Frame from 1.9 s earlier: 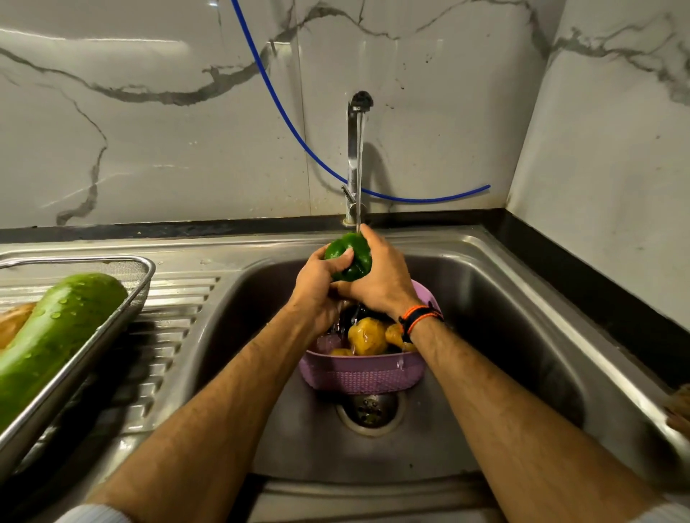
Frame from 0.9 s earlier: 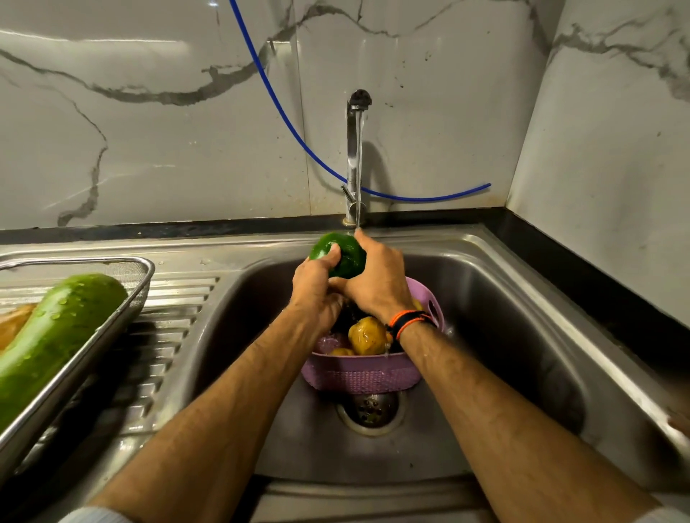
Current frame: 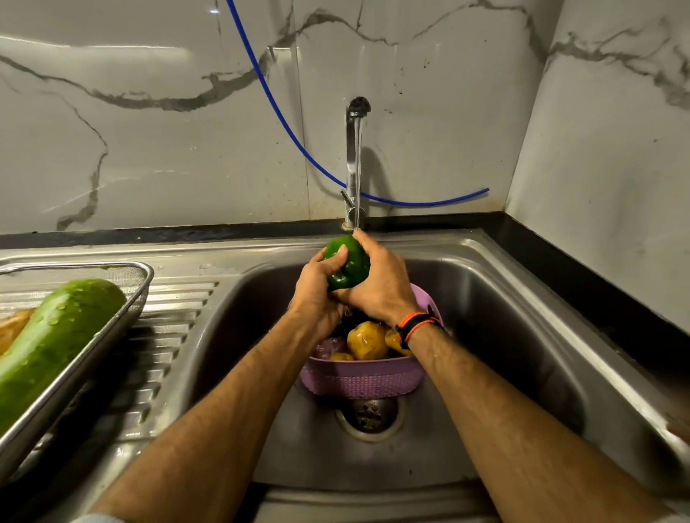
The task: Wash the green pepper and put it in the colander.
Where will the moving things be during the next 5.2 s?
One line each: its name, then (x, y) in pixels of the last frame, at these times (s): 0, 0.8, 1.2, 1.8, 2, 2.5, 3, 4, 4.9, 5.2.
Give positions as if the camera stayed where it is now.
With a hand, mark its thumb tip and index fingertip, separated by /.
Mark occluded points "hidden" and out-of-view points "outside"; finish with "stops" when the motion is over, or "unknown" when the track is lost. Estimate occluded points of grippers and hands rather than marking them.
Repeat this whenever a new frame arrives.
left hand: (349, 253)/(351, 246) (345, 252)/(349, 250) (342, 240)/(344, 253) (340, 242)/(344, 252) (347, 248)/(351, 253) (339, 253)/(338, 245) (340, 252)/(341, 244) (335, 244)/(338, 258) (340, 260)/(344, 259) (348, 254)/(351, 259)

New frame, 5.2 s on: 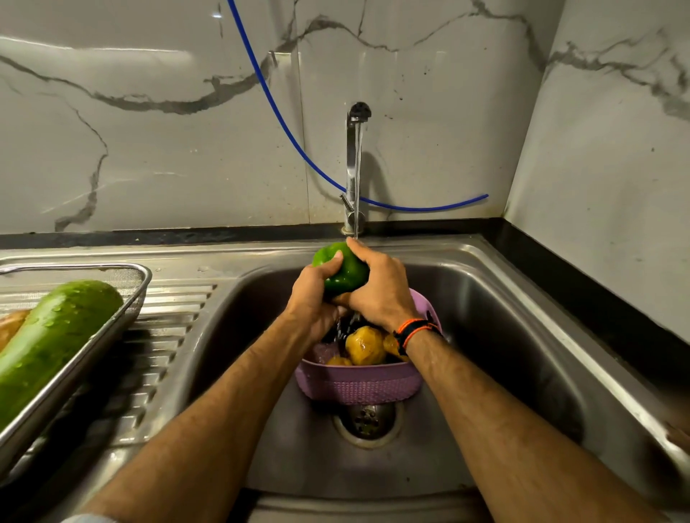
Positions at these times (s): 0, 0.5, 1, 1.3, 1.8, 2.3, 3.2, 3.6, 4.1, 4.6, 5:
left hand: (347, 258)/(350, 263) (347, 259)/(349, 267) (345, 258)/(353, 266) (342, 260)/(339, 261) (340, 251)/(346, 259) (337, 247)/(338, 262) (344, 255)/(343, 260) (353, 263)/(350, 258) (359, 277)/(344, 254) (348, 264)/(344, 261) (345, 253)/(340, 253)
right hand: (332, 300)/(354, 238) (332, 302)/(358, 240) (340, 301)/(359, 240) (328, 315)/(349, 244) (329, 292)/(352, 240) (337, 292)/(349, 245) (328, 284)/(350, 239) (328, 296)/(358, 234) (331, 301)/(350, 246) (327, 296)/(353, 239) (331, 292)/(351, 235)

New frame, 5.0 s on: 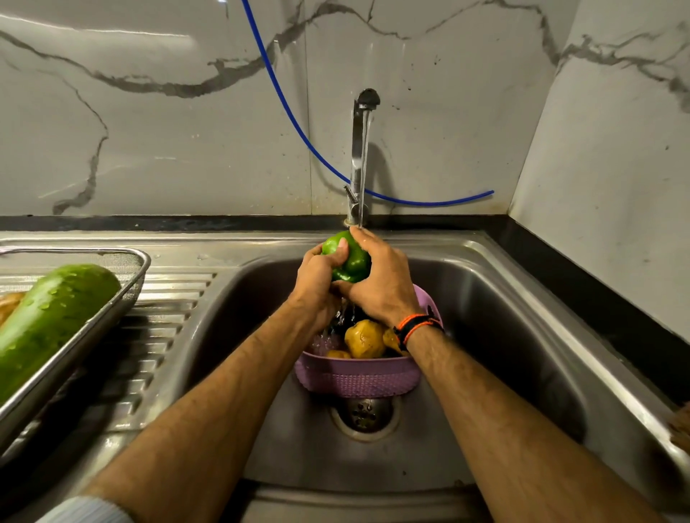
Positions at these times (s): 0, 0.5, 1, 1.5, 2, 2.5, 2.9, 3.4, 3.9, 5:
left hand: (348, 245)/(342, 245) (340, 244)/(352, 249) (358, 254)/(353, 246) (354, 253)/(348, 246) (349, 246)/(340, 252) (341, 238)/(339, 252) (349, 248)/(354, 254) (356, 247)/(356, 253) (353, 253)/(345, 244) (360, 257)/(353, 247)
right hand: (332, 284)/(354, 226) (328, 280)/(355, 227) (331, 289)/(355, 232) (331, 287)/(354, 237) (330, 278)/(355, 230) (335, 273)/(357, 240) (329, 285)/(355, 233) (339, 287)/(357, 233) (338, 291)/(357, 232) (342, 297)/(365, 231)

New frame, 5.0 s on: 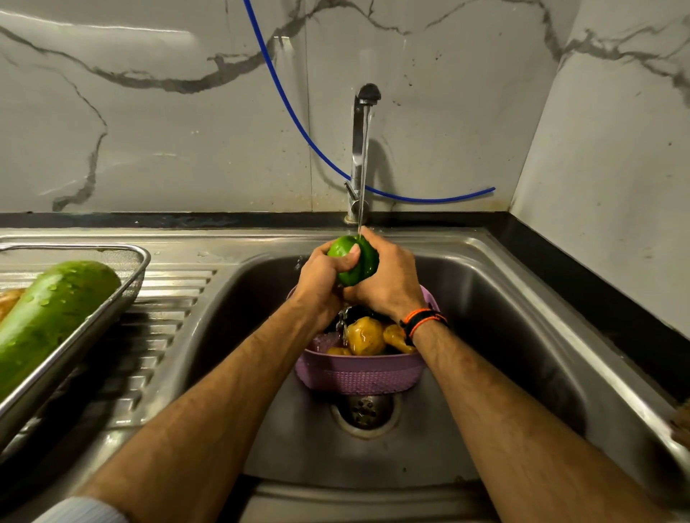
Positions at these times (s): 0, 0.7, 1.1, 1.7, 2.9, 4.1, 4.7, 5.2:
green bell pepper: (353, 260) (342, 251) (342, 253) (344, 255) (345, 261) (345, 256) (345, 254) (339, 250)
left hand: (360, 254)/(353, 244) (343, 232)/(338, 241) (344, 243)/(343, 248) (343, 250)/(354, 254) (350, 253)/(348, 248) (345, 247)/(348, 243) (343, 244)/(348, 246) (335, 235)/(338, 248)
right hand: (342, 294)/(366, 227) (347, 270)/(361, 227) (341, 276)/(357, 228) (324, 281)/(355, 227) (330, 286)/(352, 236) (329, 283)/(352, 232) (329, 280)/(352, 233) (332, 266)/(353, 234)

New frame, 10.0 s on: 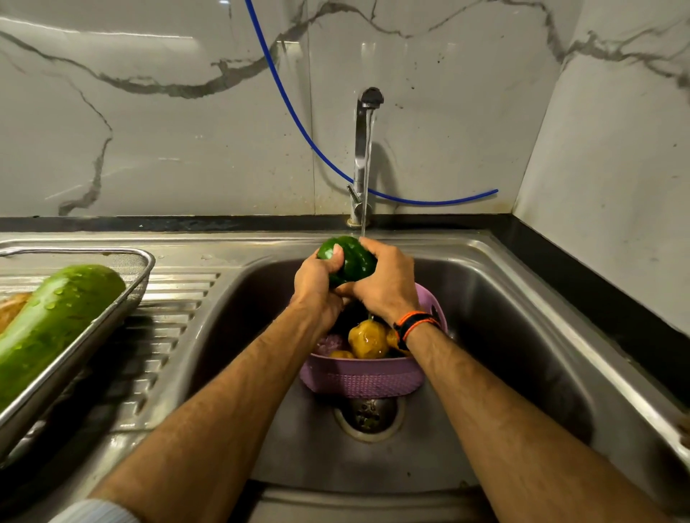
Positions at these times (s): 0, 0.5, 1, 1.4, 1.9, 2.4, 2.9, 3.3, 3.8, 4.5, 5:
green bell pepper: (346, 261) (344, 259) (353, 267) (348, 270) (349, 265) (351, 264) (347, 259) (354, 267) (350, 261) (353, 263) (365, 267)
left hand: (342, 255)/(345, 250) (339, 244)/(346, 252) (356, 291)/(329, 249) (357, 298)/(341, 251) (357, 294)/(341, 248) (359, 291)/(342, 246) (353, 248)/(340, 254) (343, 246)/(351, 262) (335, 243)/(355, 252) (338, 246)/(353, 256) (332, 242)/(353, 256)
right hand: (333, 288)/(356, 240) (336, 283)/(359, 233) (347, 300)/(365, 230) (345, 299)/(346, 246) (351, 289)/(354, 245) (355, 289)/(359, 246) (343, 279)/(361, 237) (345, 270)/(361, 234) (336, 278)/(359, 229) (337, 282)/(360, 231) (357, 269)/(380, 248)

